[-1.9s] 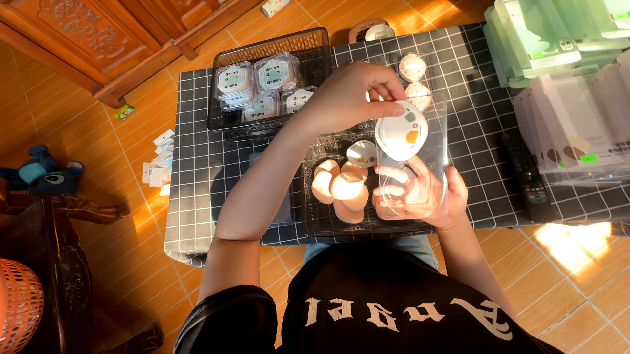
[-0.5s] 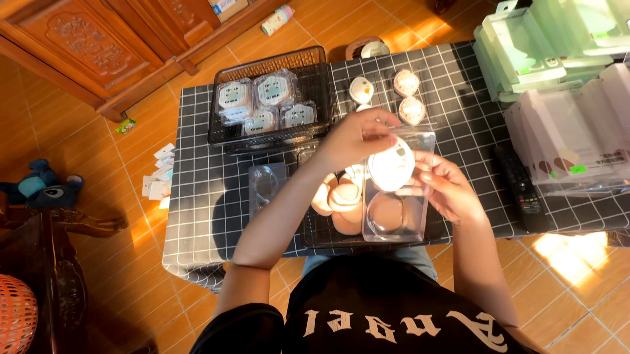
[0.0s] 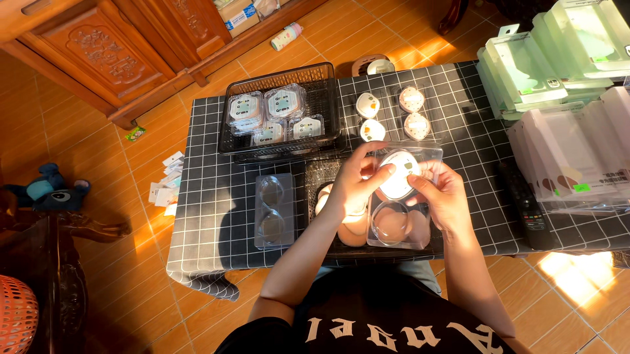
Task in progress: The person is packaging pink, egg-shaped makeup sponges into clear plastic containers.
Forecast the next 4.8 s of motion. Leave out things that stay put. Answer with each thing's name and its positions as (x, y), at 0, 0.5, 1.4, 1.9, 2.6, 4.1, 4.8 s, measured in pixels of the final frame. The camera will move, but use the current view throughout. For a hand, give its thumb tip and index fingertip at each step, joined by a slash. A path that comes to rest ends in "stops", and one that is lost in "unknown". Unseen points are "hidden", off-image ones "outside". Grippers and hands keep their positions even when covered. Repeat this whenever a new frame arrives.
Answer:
clear plastic two-cavity tray: (404, 197) (394, 203) (396, 209) (392, 225) (382, 174) (414, 142) (409, 142)
white patterned egg-shaped makeup puff: (398, 175) (390, 182) (389, 185) (384, 199) (376, 152) (413, 113) (405, 114)
white patterned egg-shaped makeup puff: (363, 185) (363, 185) (363, 185) (363, 185) (363, 185) (348, 163) (399, 167)
left hand: (391, 170)/(382, 147) (386, 169)/(378, 157) (386, 191)/(371, 155) (379, 200)/(367, 181) (374, 154)/(369, 148) (337, 173)/(328, 168) (382, 182)/(370, 171)
right hand: (407, 175)/(411, 169) (398, 171)/(406, 171) (396, 185)/(407, 179) (393, 204)/(401, 201) (385, 156)/(386, 154) (435, 152)/(419, 119) (425, 152)/(417, 116)

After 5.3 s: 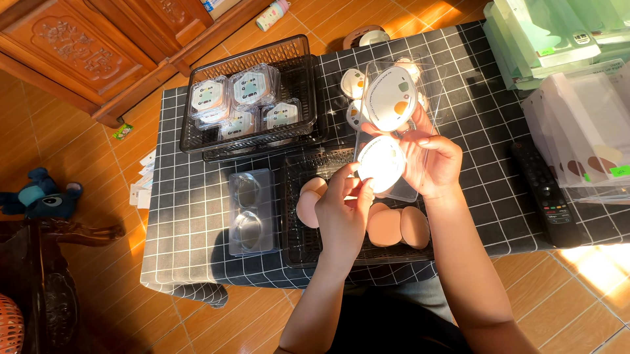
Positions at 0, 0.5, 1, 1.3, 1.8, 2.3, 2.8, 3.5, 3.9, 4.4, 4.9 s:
clear plastic two-cavity tray: (396, 132) (392, 131) (396, 128) (395, 130) (390, 114) (385, 88) (374, 97) stops
white patterned egg-shaped makeup puff: (391, 98) (389, 100) (390, 98) (386, 101) (383, 77) (375, 57) (364, 67) (363, 75) stops
white patterned egg-shaped makeup puff: (381, 163) (377, 162) (379, 161) (378, 160) (377, 149) (377, 123) (370, 131) (367, 136) (363, 136) (359, 134) (360, 131)
left hand: (366, 181)/(353, 167) (389, 188)/(378, 163) (402, 200)/(375, 164) (401, 201)/(374, 160) (366, 165)/(365, 145) (370, 148)/(367, 122) (355, 132)/(355, 119) (351, 136)/(346, 125) (353, 132)/(351, 124) (350, 130)/(347, 124) (351, 128)/(346, 120)
right hand: (418, 146)/(402, 104) (422, 147)/(405, 108) (417, 141)/(399, 100) (411, 150)/(397, 94) (411, 141)/(399, 101) (379, 135)/(390, 120) (371, 143)/(382, 125) (373, 136)/(384, 131) (366, 130)/(377, 127) stops

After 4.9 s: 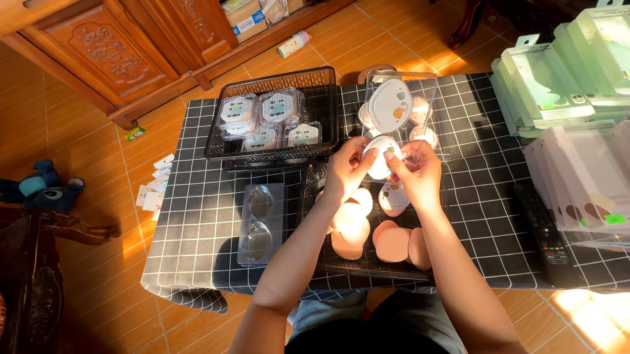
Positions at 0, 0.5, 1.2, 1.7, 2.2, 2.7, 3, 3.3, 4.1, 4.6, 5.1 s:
clear plastic two-cavity tray: (398, 129) (402, 130) (409, 136) (408, 139) (405, 134) (405, 133) (407, 134) (404, 128) (401, 124) (406, 127) (416, 129)
white patterned egg-shaped makeup puff: (390, 105) (392, 108) (401, 111) (401, 113) (399, 111) (399, 111) (399, 110) (402, 106) (399, 101) (403, 103) (412, 104)
white patterned egg-shaped makeup puff: (382, 156) (384, 160) (393, 166) (394, 168) (390, 163) (393, 163) (393, 160) (393, 155) (390, 149) (393, 152) (404, 156)
left hand: (373, 153)/(368, 145) (373, 151)/(371, 145) (383, 161)/(381, 151) (383, 164)/(379, 153) (385, 166)/(378, 147) (385, 166)/(379, 151) (384, 165)/(378, 147) (392, 172)/(381, 139) (388, 166)/(374, 136) (392, 167)/(381, 138) (393, 162)/(386, 146)
right hand: (386, 154)/(397, 153) (386, 157)/(398, 158) (396, 157)/(404, 157) (397, 159)/(407, 157) (393, 159)/(403, 156) (395, 159)/(405, 155) (394, 158)/(404, 155) (398, 158)/(407, 155) (396, 163)/(405, 152) (395, 163)/(405, 152) (403, 161)/(413, 151)

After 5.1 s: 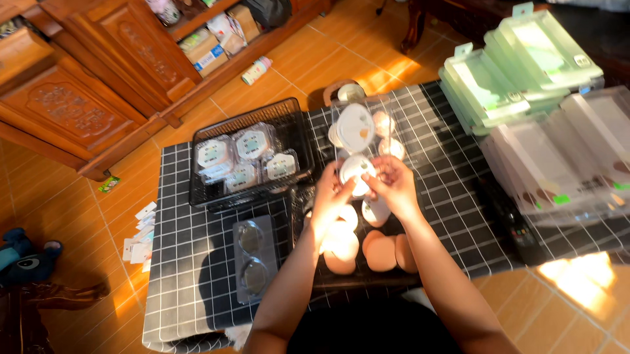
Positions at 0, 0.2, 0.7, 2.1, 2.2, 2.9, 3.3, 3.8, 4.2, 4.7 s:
clear plastic two-cavity tray: (363, 149) (372, 136) (428, 102) (421, 125) stops
white patterned egg-shaped makeup puff: (355, 128) (364, 111) (422, 83) (415, 112) stops
white patterned egg-shaped makeup puff: (357, 175) (364, 164) (427, 117) (424, 138) stops
white patterned egg-shaped makeup puff: (376, 209) (376, 209) (376, 209) (376, 209) (376, 209) (362, 231) (374, 224) (371, 199) (350, 193) (349, 194)
left hand: (353, 178)/(346, 163) (360, 173)/(355, 160) (384, 171)/(382, 164) (348, 220)/(348, 200) (351, 222)/(345, 198) (353, 237)/(356, 218) (359, 228)/(355, 223) (352, 207)/(347, 199) (336, 197)/(336, 202) (334, 198)/(335, 203)
right hand: (362, 177)/(369, 165) (372, 164)/(381, 154) (438, 111)/(437, 110) (359, 225)/(364, 207) (359, 224)/(364, 206) (360, 239)/(361, 214) (367, 220)/(375, 204) (372, 198)/(374, 197) (351, 194)/(355, 193) (348, 194)/(354, 192)

